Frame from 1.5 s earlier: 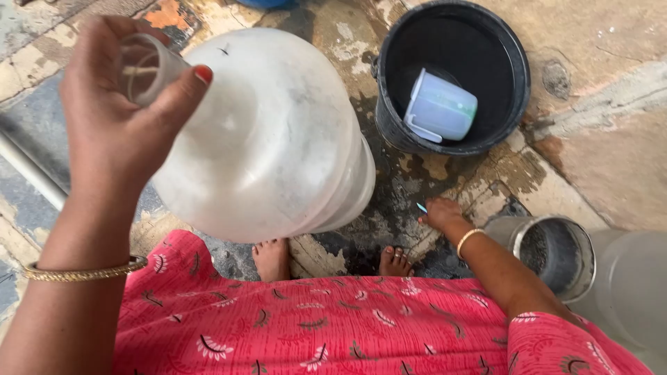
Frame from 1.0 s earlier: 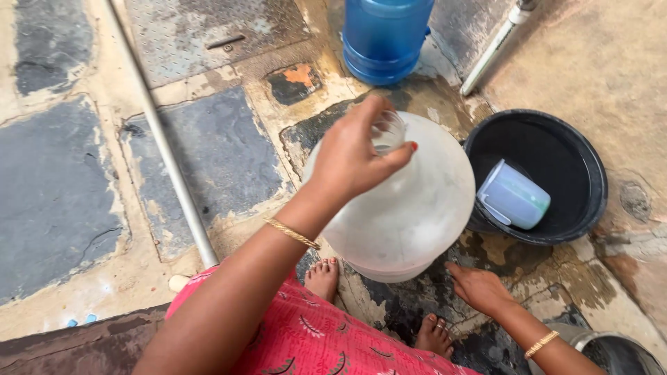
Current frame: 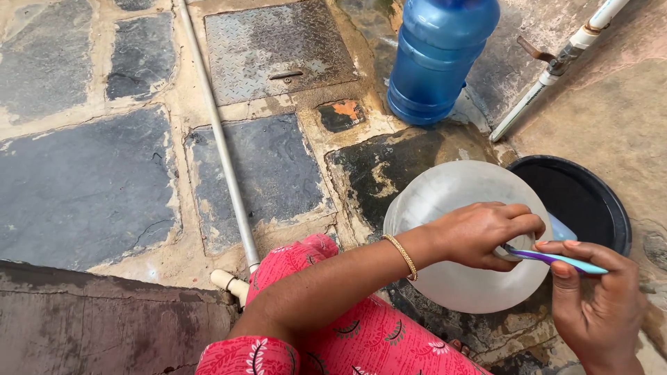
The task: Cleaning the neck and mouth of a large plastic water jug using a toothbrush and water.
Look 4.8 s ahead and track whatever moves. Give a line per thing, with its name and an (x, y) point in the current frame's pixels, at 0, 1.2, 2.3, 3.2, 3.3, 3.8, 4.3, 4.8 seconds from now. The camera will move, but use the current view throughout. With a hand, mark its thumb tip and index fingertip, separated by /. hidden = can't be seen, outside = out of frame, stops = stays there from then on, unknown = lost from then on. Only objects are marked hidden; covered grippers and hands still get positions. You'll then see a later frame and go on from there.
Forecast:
large clear plastic water jug: (467, 234) (472, 223) (483, 225) (496, 227) stops
purple and teal toothbrush: (552, 259) (532, 295) (524, 255) (514, 263) (514, 264) (520, 264) (525, 244) (522, 246)
left hand: (512, 268)/(538, 236) (525, 296)/(536, 255) (527, 267)/(529, 244) (522, 269)/(532, 235) (521, 269)/(532, 236) (513, 276)/(535, 242) (460, 348)/(465, 339) (440, 301)/(432, 297)
right hand: (560, 264)/(582, 250) (567, 309)/(558, 312) (517, 247)/(528, 255) (501, 253)/(507, 255) (501, 254)/(506, 254) (507, 258)/(510, 254) (518, 246)/(518, 243) (525, 251)/(523, 248)

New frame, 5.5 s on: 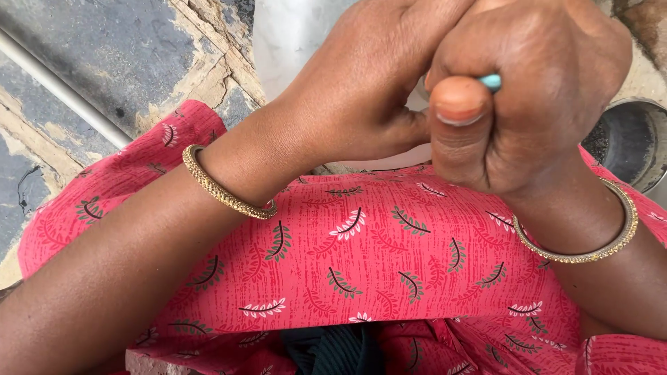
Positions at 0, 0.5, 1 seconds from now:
large clear plastic water jug: (365, 52) (393, 132) (393, 132)
purple and teal toothbrush: (489, 82) (471, 56) hidden
left hand: (450, 109)/(478, 7) (414, 122)/(390, 78) (351, 347)/(386, 318)
right hand: (473, 76)/(468, 61) (442, 71)/(439, 45) (417, 5)/outside

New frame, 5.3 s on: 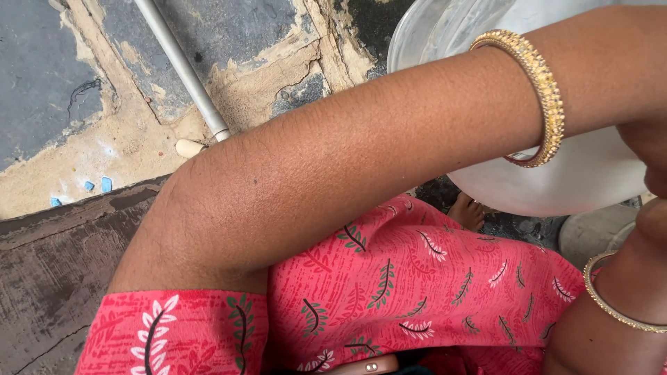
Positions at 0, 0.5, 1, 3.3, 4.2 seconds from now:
large clear plastic water jug: (532, 115) (546, 102) (582, 83) (495, 23) (495, 23)
black smartphone: (365, 367) hidden hidden hidden (384, 286)
left hand: (662, 174)/(666, 143) (626, 173)/(666, 160) (616, 105)/outside (473, 329)/(439, 300) (542, 360)/(442, 297)

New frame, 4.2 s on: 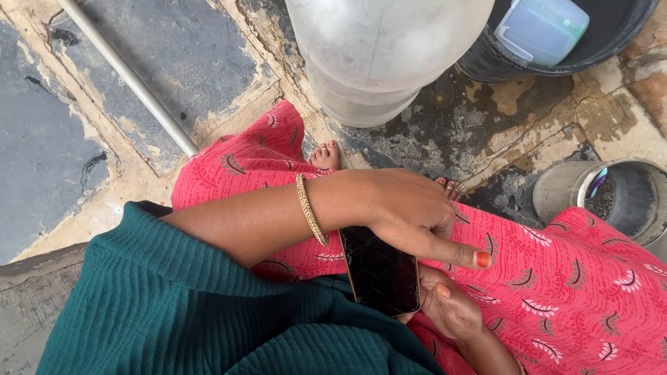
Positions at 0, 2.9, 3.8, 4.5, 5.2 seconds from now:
large clear plastic water jug: (380, 42) (520, 76) (458, 55) outside (430, 14)
left hand: (477, 270)/(393, 242) outside/(293, 38) outside outside outside
right hand: (443, 285)/(396, 275) outside outside outside outside

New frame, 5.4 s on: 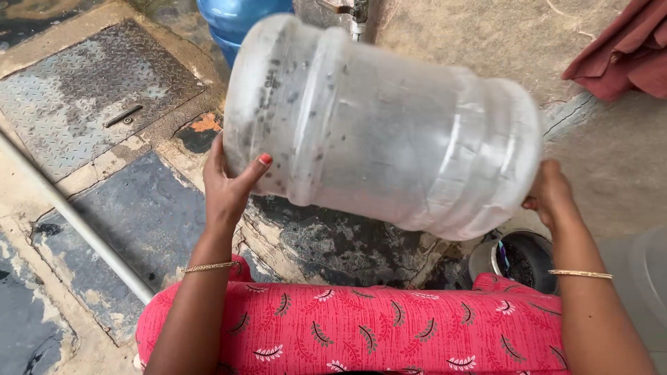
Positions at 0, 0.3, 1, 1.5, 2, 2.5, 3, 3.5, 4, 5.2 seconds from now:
large clear plastic water jug: (380, 135) (348, 170) (358, 144) (390, 158) (366, 173) (351, 182) (358, 176) (372, 178) (373, 217) (379, 207)
left hand: (271, 163)/(237, 124) (203, 169)/(192, 141) (201, 138)/(213, 168) (247, 144)/(245, 149) (228, 144)/(243, 152) (227, 136)/(218, 139) (209, 139)/(221, 138) (211, 143)/(218, 144) unknown
right hand: (545, 159)/(520, 170) (534, 177)/(507, 187) (504, 177)/(484, 201) (541, 172)/(526, 171) (505, 182)/(491, 196) (500, 185)/(487, 213) (526, 184)/(508, 183) (583, 179)/(570, 186) (406, 190)/(413, 192) outside/(416, 363)

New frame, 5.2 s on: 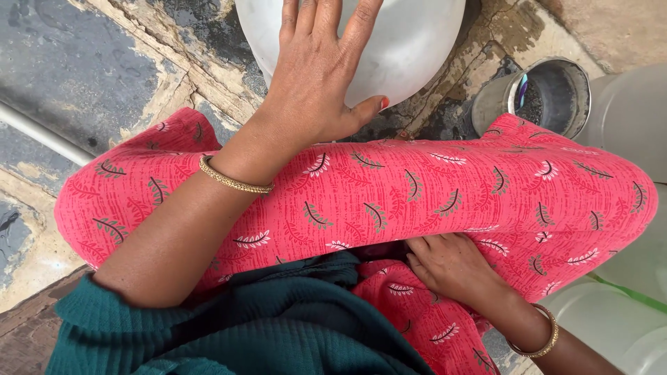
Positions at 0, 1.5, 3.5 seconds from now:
left hand: (377, 101)/outside (370, 97)/outside (351, 74)/outside
right hand: (411, 259)/(407, 232) (416, 257)/(410, 224) (403, 42)/outside

